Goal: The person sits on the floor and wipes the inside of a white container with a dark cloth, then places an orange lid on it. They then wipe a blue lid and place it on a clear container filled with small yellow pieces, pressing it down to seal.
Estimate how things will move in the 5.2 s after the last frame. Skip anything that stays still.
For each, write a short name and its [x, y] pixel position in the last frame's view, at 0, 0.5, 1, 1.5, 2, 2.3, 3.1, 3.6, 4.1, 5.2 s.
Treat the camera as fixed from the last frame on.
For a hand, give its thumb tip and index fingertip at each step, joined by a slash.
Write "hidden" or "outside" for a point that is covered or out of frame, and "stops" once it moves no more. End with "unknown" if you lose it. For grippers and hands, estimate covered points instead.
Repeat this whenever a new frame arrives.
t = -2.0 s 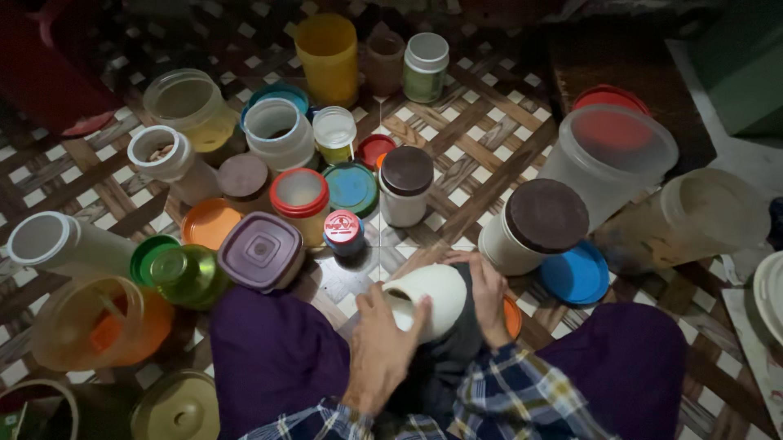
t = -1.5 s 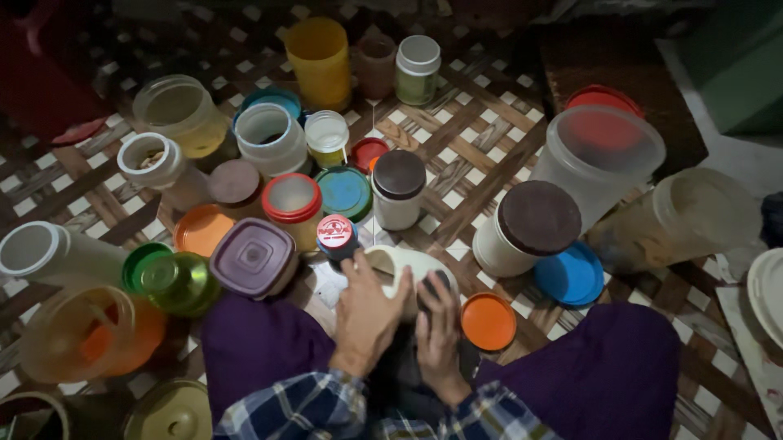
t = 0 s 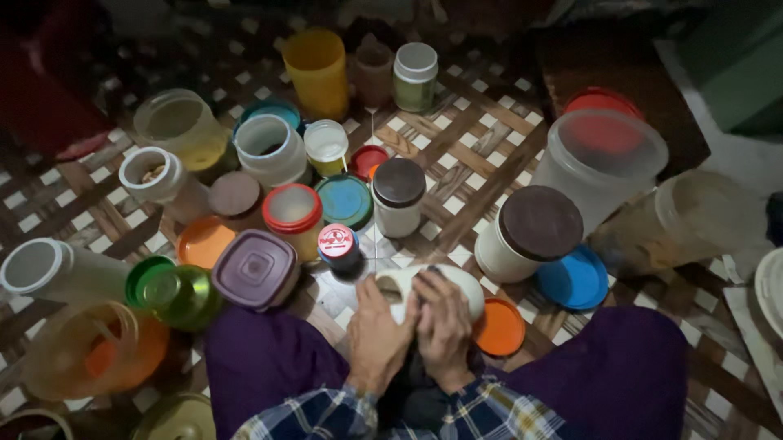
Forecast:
white plastic jar: [428, 293] [434, 296] [436, 300] [438, 274] [431, 287] [416, 286] [421, 283] [434, 293] [422, 306] [407, 312]
dark cloth: [416, 373] [437, 369] [424, 366] [436, 369] [423, 371] [454, 361] [395, 357] [425, 385] [437, 385] [420, 366]
left hand: [415, 289]/[373, 269] [469, 308]/[421, 256] [432, 340]/[460, 269] [466, 274]/[404, 249] [457, 311]/[465, 271] [445, 266]/[397, 246] [462, 278]/[406, 249] [458, 315]/[445, 256] [447, 333]/[407, 265] [421, 325]/[369, 271]
right hand: [425, 299]/[417, 277] [450, 276]/[437, 266] [474, 286]/[461, 272] [460, 274]/[449, 256] [451, 263]/[436, 253] [442, 280]/[431, 262] [454, 273]/[437, 259] [466, 259]/[443, 253] [449, 274]/[430, 261] [423, 264]/[404, 268]

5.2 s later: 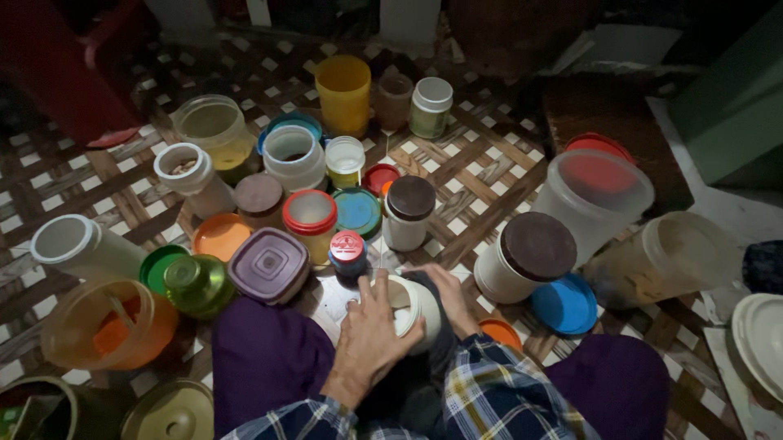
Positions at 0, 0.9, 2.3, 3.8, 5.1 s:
white plastic jar: [410, 312] [412, 304] [442, 291] [421, 294] [424, 303]
dark cloth: [418, 364] [421, 374] [427, 372] [423, 386] [423, 386]
round orange screw lid: [500, 335] [500, 335] [500, 335] [425, 284] [413, 291]
left hand: [424, 320]/[380, 269] [415, 295]/[371, 268] [466, 311]/[428, 252] [428, 319]/[399, 258] [439, 323]/[401, 261]
right hand: [426, 270]/[409, 273] [449, 298]/[436, 286] [468, 272]/[452, 265] [414, 305]/[442, 253] [435, 307]/[390, 255]

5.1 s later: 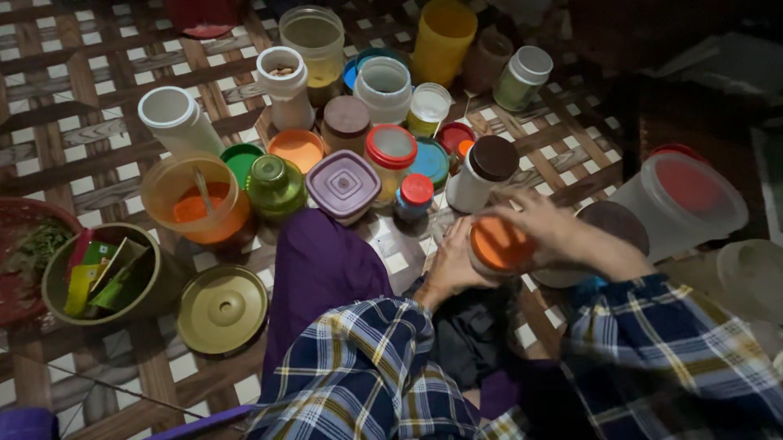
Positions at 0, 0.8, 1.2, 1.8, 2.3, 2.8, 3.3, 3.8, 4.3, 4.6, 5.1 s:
white plastic jar: [492, 260] [487, 258] [490, 251] [472, 269] [486, 258] [489, 270] [489, 270] [484, 266] [489, 266] [511, 266] [492, 277]
dark cloth: [471, 330] [471, 330] [471, 330] [471, 330] [471, 330] [471, 330] [471, 330] [502, 322] [481, 312] [512, 308] [498, 322]
round orange screw lid: [503, 241] [497, 239] [499, 234] [492, 246] [501, 235] [505, 252] [502, 251] [501, 253] [510, 255] [525, 250] [502, 255]
left hand: [501, 282]/[481, 215] [508, 274]/[493, 215] [505, 257]/[491, 212] [475, 282]/[490, 226] [491, 264]/[490, 215] [495, 286]/[493, 225] [507, 278]/[494, 224] [479, 294]/[468, 229] [478, 207]/[505, 215] [519, 241]/[521, 225] [484, 228]/[501, 225]
right hand: [507, 266]/[477, 205] [489, 272]/[464, 220] [476, 253]/[479, 209] [492, 284]/[460, 243] [470, 249]/[475, 213] [496, 288]/[476, 248] [489, 278]/[506, 230] [560, 291]/[574, 277] [499, 264]/[500, 233] [553, 238]/[552, 212] [528, 263]/[529, 234]

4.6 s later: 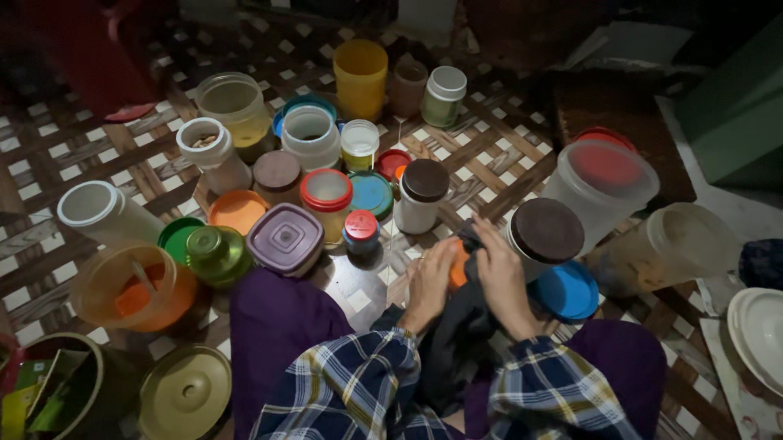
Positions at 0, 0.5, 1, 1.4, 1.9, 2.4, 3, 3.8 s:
white plastic jar: [455, 281] [436, 298] [439, 300] [441, 302] [441, 304] [438, 301] [436, 301] [443, 304]
dark cloth: [462, 324] [448, 342] [449, 350] [452, 349] [451, 353] [451, 347] [442, 346] [452, 349]
round orange screw lid: [465, 263] [441, 275] [445, 277] [448, 277] [448, 280] [447, 278] [442, 278] [450, 282]
left hand: [455, 256]/[456, 240] [417, 253]/[434, 245] [420, 255]/[433, 247] [421, 257]/[437, 252] [423, 258]/[436, 249] [424, 258]/[433, 252] [425, 268]/[424, 256] [426, 262]/[438, 248]
right hand: [483, 247]/[477, 223] [462, 279]/[456, 251] [458, 275]/[451, 260] [455, 280]/[456, 268] [452, 297]/[449, 284] [454, 288]/[449, 274] [447, 295]/[441, 285] [451, 274]/[448, 263]

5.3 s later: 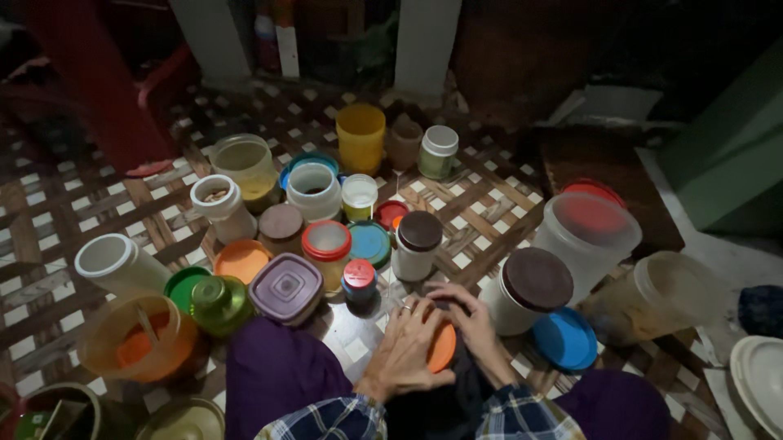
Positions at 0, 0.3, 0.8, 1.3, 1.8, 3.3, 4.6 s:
white plastic jar: [438, 342] [433, 347] [410, 338] [432, 336] [442, 360] [442, 359] [440, 330]
dark cloth: [459, 385] [443, 390] [449, 361] [460, 363] [460, 404] [449, 411] [449, 382]
round orange screw lid: [438, 343] [412, 329] [382, 354] [384, 367] [413, 365] [418, 349] [409, 363]
left hand: [450, 377]/[444, 315] [427, 352]/[420, 300] [386, 324]/[362, 331] [384, 334]/[391, 356] [426, 394]/[428, 341] [423, 381]/[438, 336] [393, 326]/[417, 349]
right hand: [447, 304]/[435, 298] [442, 311]/[430, 310] [397, 301]/[397, 295] [403, 343]/[401, 331] [458, 314]/[451, 317] [450, 318]/[444, 316] [442, 346]/[436, 323]

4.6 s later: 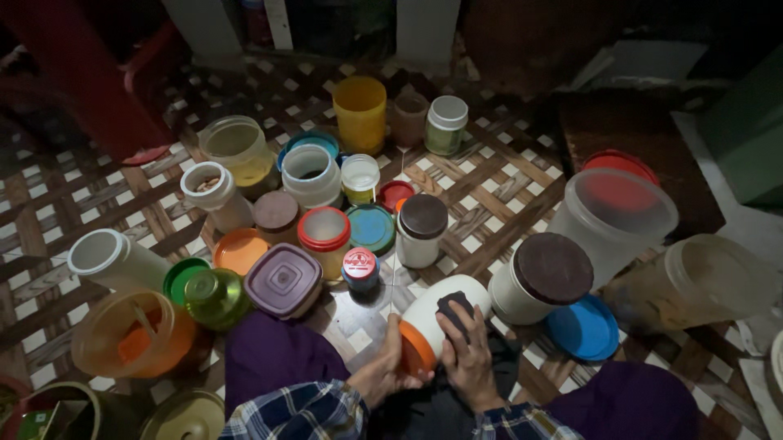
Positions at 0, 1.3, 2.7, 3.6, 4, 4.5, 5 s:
white plastic jar: [445, 315] [444, 337] [449, 344] [444, 305] [444, 291] [470, 277] [472, 242]
dark cloth: [453, 373] [471, 387] [462, 399] [402, 381] [463, 361] [491, 364] [505, 339]
round orange screw lid: [415, 347] [420, 351] [414, 331] [436, 322] [444, 279] [475, 258] [475, 221]
left hand: [398, 310]/[424, 332] [444, 379]/[434, 325] [425, 346]/[428, 309] [473, 335]/[421, 282] [478, 300]/[439, 237] [482, 294]/[487, 241] [461, 268]/[504, 235]
right hand: [445, 336]/[439, 312] [467, 297]/[453, 292] [474, 314]/[461, 316] [479, 313]/[473, 303] [478, 283]/[476, 257] [529, 304]/[514, 281] [533, 270]/[570, 241]

